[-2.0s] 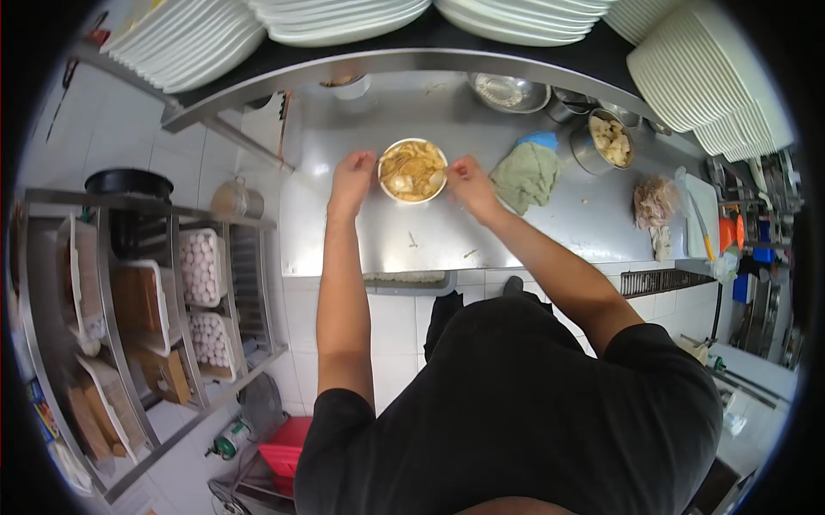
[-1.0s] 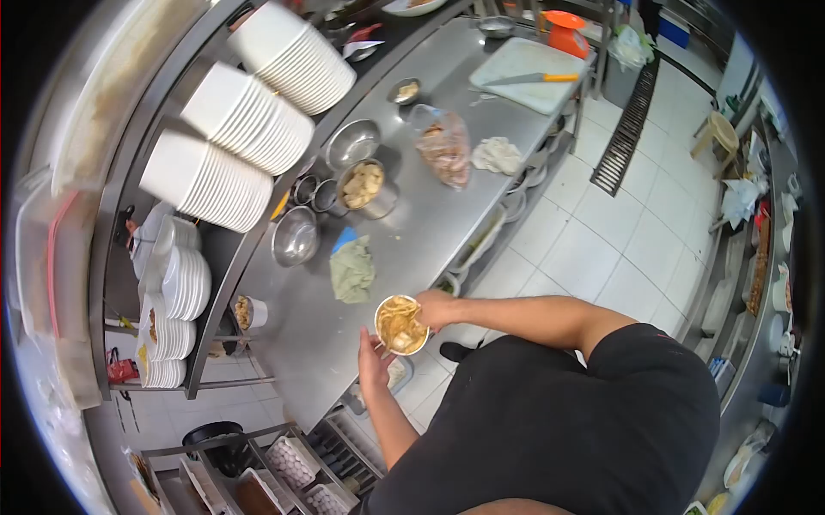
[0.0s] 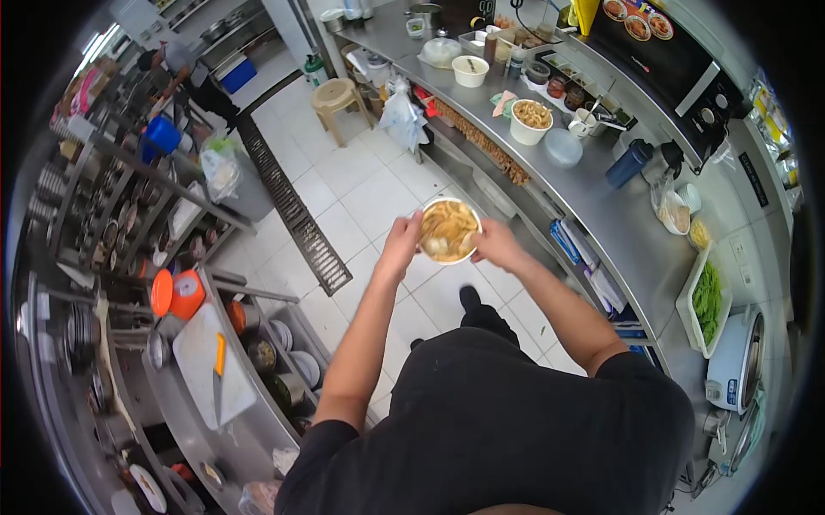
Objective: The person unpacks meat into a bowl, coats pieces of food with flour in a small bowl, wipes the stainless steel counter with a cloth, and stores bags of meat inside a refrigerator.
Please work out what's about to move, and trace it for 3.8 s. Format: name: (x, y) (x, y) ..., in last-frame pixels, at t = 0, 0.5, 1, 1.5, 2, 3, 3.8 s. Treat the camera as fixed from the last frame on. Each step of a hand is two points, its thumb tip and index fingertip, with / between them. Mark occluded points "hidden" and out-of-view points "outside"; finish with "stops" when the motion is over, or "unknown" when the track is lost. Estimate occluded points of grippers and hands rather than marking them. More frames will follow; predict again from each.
white paper bowl of saucy food: (449, 230) (480, 82) (481, 82) hidden hidden hidden hidden
small steel bowl of flour: (213, 474) (213, 474) (213, 474) (213, 474) (213, 474) outside outside
handful of pale yellow food pieces: (211, 474) (211, 474) (211, 474) (211, 474) (211, 474) outside outside
left hand: (419, 213)/(421, 225) (450, 66)/(461, 78) (377, 334)/(372, 346) (300, 460)/(292, 473) (277, 462)/(280, 468) outside outside
right hand: (473, 237)/(471, 239) (493, 98)/(488, 99) (471, 97)/(472, 101) (310, 286)/(305, 277) (210, 448)/(213, 447) outside outside

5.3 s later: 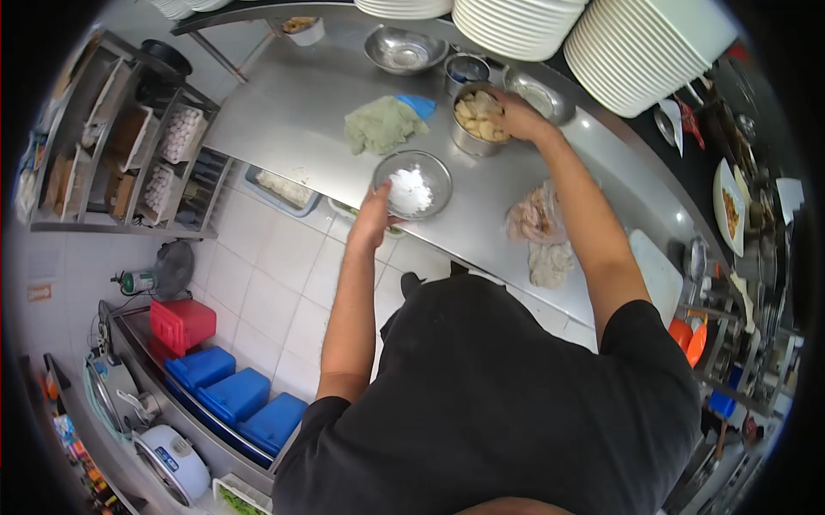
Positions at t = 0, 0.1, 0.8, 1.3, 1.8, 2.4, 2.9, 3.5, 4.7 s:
small steel bowl of flour: (411, 185) (403, 193) (606, 302) (704, 270) (709, 276) hidden hidden hidden hidden
clear plastic bag of meat: (538, 215) (538, 215) (538, 215) (538, 215) (564, 206) (366, 227) (250, 290) (282, 330) (269, 324)
white rag: (550, 263) (550, 263) (550, 263) (550, 263) (550, 263) (545, 250) (394, 104) (333, 48) (354, 32)
green and blue cloth bundle: (384, 124) (384, 124) (384, 124) (384, 124) (384, 124) (384, 124) (384, 124) (336, 75) (352, 48)
white paper tub of fried pieces: (304, 28) (304, 28) (304, 28) (304, 28) (304, 28) (304, 28) (304, 28) (304, 28) (286, 47)
left hand: (387, 179)/(390, 180) (376, 186)/(387, 189) (563, 258)/(550, 237) (553, 286)/(537, 271) (566, 211)/(565, 193) (332, 192)/(333, 207) (223, 269)/(221, 275) (257, 313)/(256, 315) (249, 308)/(251, 310)
right hand: (491, 112)/(488, 91) (508, 116)/(510, 93) (582, 289)/(576, 279) (700, 272)/(698, 267) (607, 240)/(610, 228) (528, 261)/(547, 253) (388, 116)/(405, 98) (325, 65)/(338, 39) (296, 52)/(299, 52)

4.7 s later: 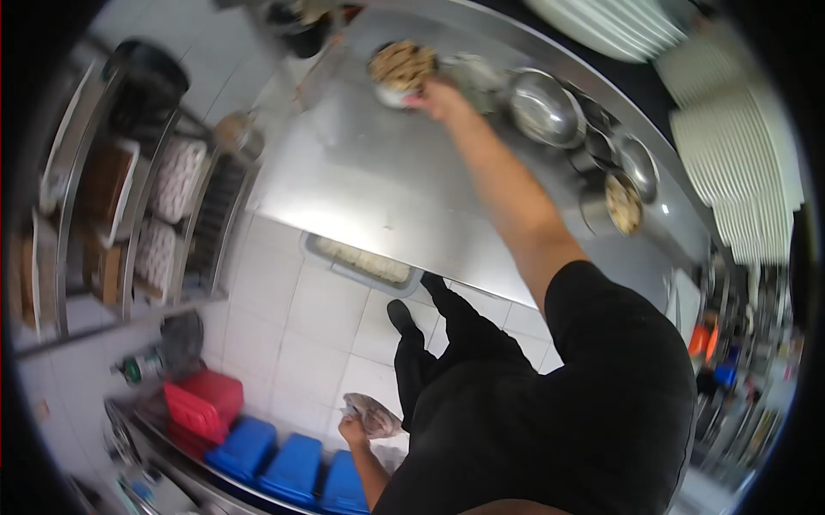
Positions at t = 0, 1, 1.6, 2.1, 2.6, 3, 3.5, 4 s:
clear plastic bag of meat: (373, 416) (439, 398) (451, 433) (381, 408) (390, 409) (398, 412) (371, 391) (405, 405)
white rag: (474, 70) (474, 70) (474, 70) (460, 61) hidden hidden hidden hidden
green and blue cloth bundle: (474, 88) (474, 88) (474, 88) (453, 69) (496, 51) (485, 77) (444, 127) (447, 30)
white paper tub of fried pieces: (402, 73) (681, 242) (689, 232) stops
left hand: (359, 412)/(360, 413) (426, 393)/(417, 398) (445, 427)/(441, 430) (381, 414)/(380, 409) (386, 410)/(387, 410) (398, 413)/(398, 415) (367, 393)/(365, 389) (402, 408)/(403, 410)
right hand: (416, 85)/(415, 84) (690, 238)/(687, 235) (604, 203)/(605, 190) (448, 79)/(459, 57) (492, 43)/(485, 33) (475, 78)/(479, 63) (444, 113)/(447, 86) (432, 21)/(462, 14)

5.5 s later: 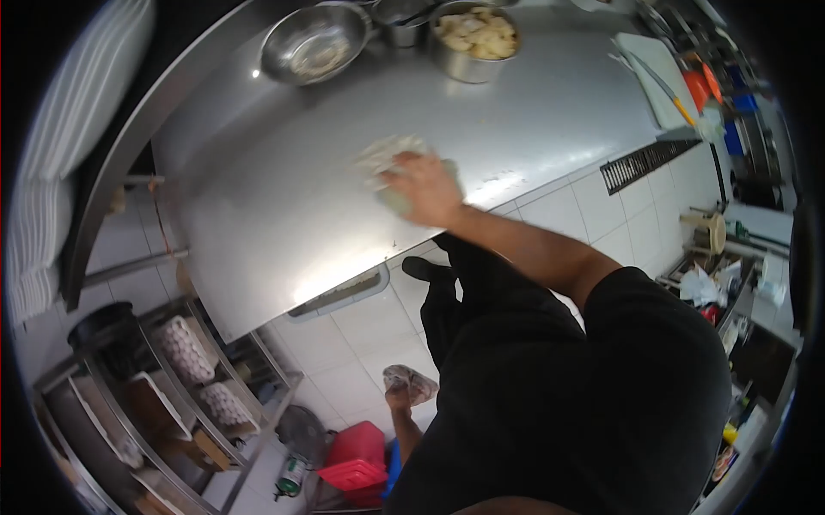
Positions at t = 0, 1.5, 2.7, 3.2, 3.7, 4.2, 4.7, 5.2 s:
clear plastic bag of meat: (411, 384) (685, 230) (771, 212) (775, 169) (780, 190) (784, 183) (787, 191) (792, 196)
white rag: (389, 157) (702, 191) hidden hidden hidden hidden hidden hidden
green and blue cloth bundle: (412, 187) (696, 207) hidden hidden hidden hidden hidden hidden
left hand: (407, 383)/(406, 383) (690, 226)/(683, 228) (763, 209)/(765, 195) (771, 168)/(773, 169) (782, 185)/(780, 185) (785, 173)/(784, 177) (788, 180)/(787, 182) unknown
right hand: (394, 200)/(384, 176) (696, 246)/(704, 225) (778, 191)/(776, 193) (784, 175)/(782, 175) (785, 191)/(785, 186) (788, 190)/(787, 182) (783, 184)/(783, 183) unknown

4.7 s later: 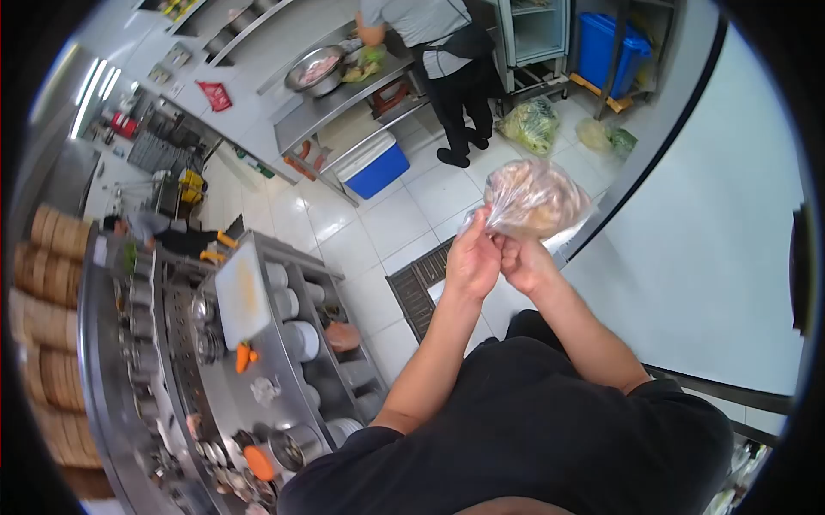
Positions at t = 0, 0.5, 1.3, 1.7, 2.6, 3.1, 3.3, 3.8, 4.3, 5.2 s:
clear plastic bag of meat: (535, 201) (488, 60) outside (607, 6) outside outside outside outside outside outside
left hand: (477, 213)/(488, 211) (482, 40)/(488, 43) outside outside outside outside outside outside outside outside
right hand: (507, 224)/(502, 229) (491, 42)/(489, 46) outside (618, 16)/(611, 19) outside outside outside outside outside outside

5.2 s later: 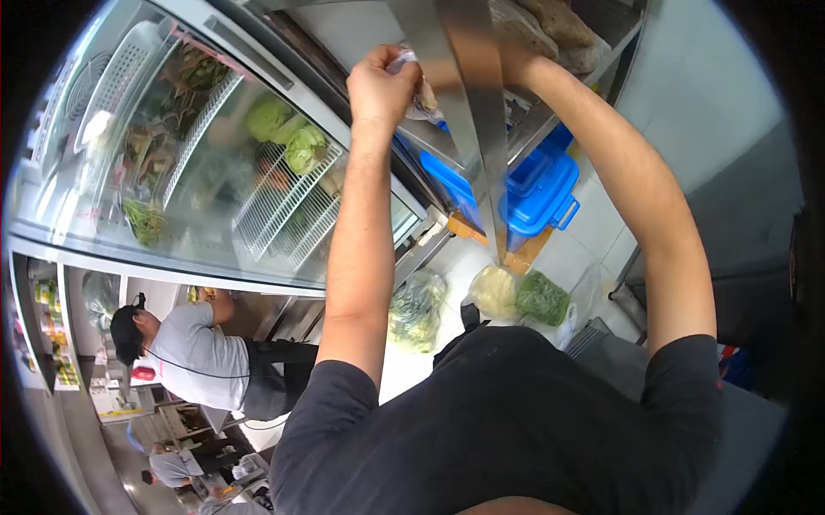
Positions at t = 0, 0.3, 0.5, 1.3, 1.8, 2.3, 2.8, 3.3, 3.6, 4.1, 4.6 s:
clear plastic bag of meat: (420, 93) (427, 87) (428, 92) (483, 78) (423, 89) (401, 221) outside outside outside hidden hidden
left hand: (411, 68)/(403, 61) (411, 65)/(402, 57) (409, 72)/(401, 60) (442, 83)/(431, 71) (367, 50)/(372, 55) (346, 173)/(353, 159) outside unknown
right hand: (450, 67)/(439, 51) (428, 63)/(417, 52) (420, 65)/(409, 54) (467, 37)/(460, 40) (606, 221)/(601, 216) (453, 296)/(427, 231) outside outside outside unknown

